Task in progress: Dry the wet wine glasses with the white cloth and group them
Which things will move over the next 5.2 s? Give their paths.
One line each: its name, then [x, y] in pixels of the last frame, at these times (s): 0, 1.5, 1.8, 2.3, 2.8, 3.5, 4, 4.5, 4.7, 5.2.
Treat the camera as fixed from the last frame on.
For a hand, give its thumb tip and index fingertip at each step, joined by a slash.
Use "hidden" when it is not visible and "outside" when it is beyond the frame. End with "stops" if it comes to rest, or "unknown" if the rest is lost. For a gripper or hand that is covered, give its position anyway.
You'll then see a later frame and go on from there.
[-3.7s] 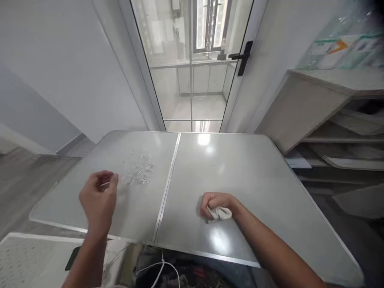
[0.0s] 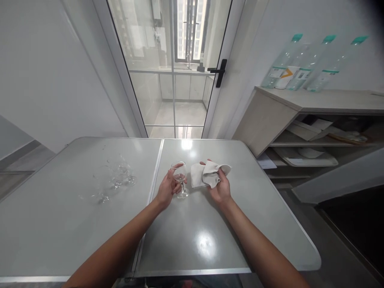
white cloth: [208, 174] [209, 170] [203, 182] [198, 190] [205, 182] [203, 181] [198, 183] [200, 183] [203, 188] [204, 178]
clear wine glass: [181, 178] [190, 180] [190, 185] [187, 188] [191, 186] [192, 185] [190, 186] [190, 188] [188, 194] [194, 187]
left hand: [170, 168]/[183, 165] [191, 189]/[188, 170] [191, 189]/[192, 172] [188, 192]/[197, 180] [193, 193]/[193, 176] [194, 194]/[192, 177] [193, 194]/[192, 179] [196, 192]/[194, 190] [195, 188]/[196, 197] [193, 195]/[190, 180]
right hand: [217, 166]/[209, 161] [218, 169]/[218, 166] [208, 185]/[207, 179] [196, 197]/[196, 172] [204, 185]/[204, 168] [203, 182]/[201, 175] [199, 186]/[195, 172] [200, 185]/[197, 178] [203, 188]/[199, 183] [203, 180]/[202, 175]

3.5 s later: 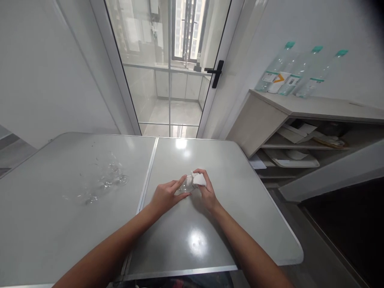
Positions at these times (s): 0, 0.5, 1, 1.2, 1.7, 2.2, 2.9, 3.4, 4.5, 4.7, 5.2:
white cloth: [197, 180] [192, 183] [194, 182] [197, 187] [198, 177] [195, 183] [199, 189] [194, 181] [196, 182] [200, 180] [200, 180]
clear wine glass: [185, 185] [183, 185] [183, 187] [182, 193] [187, 186] [187, 187] [183, 194] [187, 187] [182, 185] [184, 182] [186, 185]
left hand: [188, 193]/[186, 177] [187, 194]/[186, 179] [190, 192]/[188, 190] [188, 188]/[189, 197] [186, 194]/[184, 179] [188, 196]/[185, 180] [188, 189]/[186, 203] [186, 194]/[185, 181] [185, 182]/[188, 184] [186, 183]/[186, 180] [189, 189]/[188, 185]
right hand: [197, 181]/[195, 174] [192, 185]/[190, 171] [194, 184]/[191, 177] [197, 188]/[193, 182] [197, 179]/[196, 174] [194, 185]/[190, 173] [199, 190]/[193, 185] [194, 183]/[190, 174] [196, 190]/[192, 178] [200, 185]/[198, 176] [201, 185]/[198, 178]

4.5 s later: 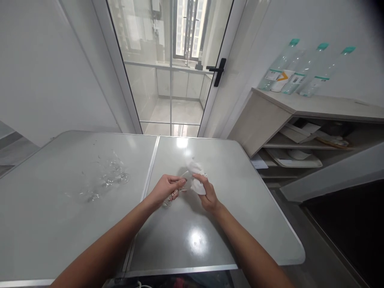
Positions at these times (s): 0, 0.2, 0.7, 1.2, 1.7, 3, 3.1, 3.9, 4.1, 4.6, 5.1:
white cloth: [197, 181] [201, 179] [201, 179] [200, 177] [205, 172] [202, 178] [203, 179] [200, 184] [205, 186] [200, 185] [205, 181]
clear wine glass: [183, 184] [185, 181] [187, 184] [188, 183] [191, 181] [195, 178] [193, 178] [190, 188] [194, 185] [190, 190] [196, 184]
left hand: [186, 181]/[189, 183] [187, 183]/[187, 179] [191, 188]/[189, 184] [190, 192]/[192, 183] [187, 187]/[183, 191] [187, 187]/[180, 196] [186, 184]/[179, 194] [187, 192]/[181, 197] [191, 189]/[184, 201] [187, 192]/[184, 202] [187, 191]/[179, 203]
right hand: [197, 189]/[193, 177] [202, 184]/[199, 175] [202, 184]/[199, 177] [202, 181]/[199, 175] [212, 172]/[212, 166] [217, 173]/[207, 173] [220, 171]/[208, 177] [195, 183]/[197, 178] [204, 186]/[204, 178] [196, 181]/[198, 178] [214, 171]/[199, 173]

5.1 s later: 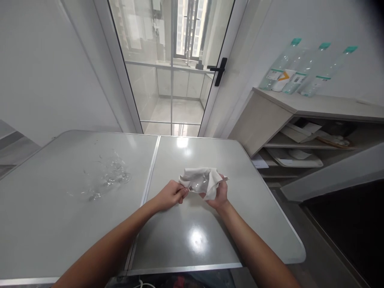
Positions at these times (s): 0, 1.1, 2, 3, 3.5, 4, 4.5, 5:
white cloth: [206, 181] [200, 191] [203, 170] [207, 178] [199, 190] [192, 195] [185, 190] [189, 190]
clear wine glass: [197, 183] [192, 194] [188, 175] [197, 183] [188, 189] [186, 178] [188, 175] [196, 172]
left hand: [188, 190]/[180, 202] [187, 196]/[175, 205] [179, 181]/[174, 187] [191, 189]/[181, 198] [185, 192]/[179, 196] [188, 181]/[185, 192] [190, 187]/[189, 190] [184, 184]/[181, 175]
right hand: [215, 171]/[200, 173] [195, 192]/[193, 190] [204, 172]/[201, 169] [215, 170]/[213, 167] [199, 178]/[192, 183] [194, 181]/[187, 179] [187, 187]/[188, 169] [191, 185]/[190, 174]

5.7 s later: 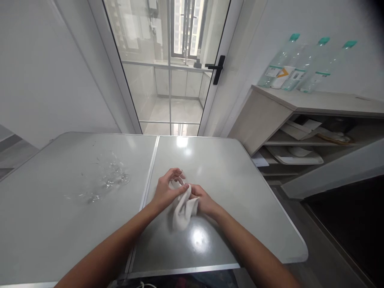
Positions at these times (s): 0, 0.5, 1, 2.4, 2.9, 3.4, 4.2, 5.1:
white cloth: [185, 210] [185, 206] [184, 215] [189, 224] [192, 190] [192, 220] [191, 192] [188, 186]
clear wine glass: [177, 183] [176, 183] [176, 186] [175, 187] [181, 186] [176, 189] [167, 176] [178, 184]
left hand: [188, 185]/[182, 174] [188, 185]/[181, 176] [187, 189]/[180, 178] [183, 194]/[178, 179] [186, 193]/[178, 179] [186, 198]/[182, 181] [176, 177]/[164, 169] [182, 192]/[172, 176]
right hand: [184, 193]/[184, 198] [184, 196]/[184, 198] [183, 195]/[184, 200] [183, 199]/[181, 205] [192, 182]/[186, 179] [183, 199]/[184, 204] [200, 178]/[199, 175] [190, 185]/[187, 180]

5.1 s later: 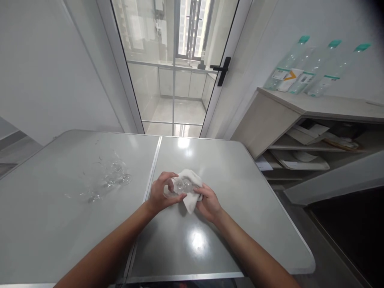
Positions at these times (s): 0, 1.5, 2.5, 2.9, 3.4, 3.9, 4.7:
white cloth: [191, 189] [187, 185] [191, 185] [192, 187] [193, 189] [205, 185] [185, 197]
clear wine glass: [181, 186] [185, 202] [185, 203] [183, 196] [182, 188] [173, 177] [181, 178]
left hand: [184, 195]/[175, 178] [192, 208]/[190, 191] [193, 206]/[188, 191] [191, 203]/[186, 187] [187, 194]/[183, 178] [181, 179]/[172, 166] [187, 182]/[181, 168]
right hand: [193, 188]/[190, 182] [188, 194]/[187, 188] [187, 192]/[189, 189] [187, 192]/[187, 186] [189, 189]/[191, 182] [204, 182]/[201, 181] [190, 204]/[179, 191]

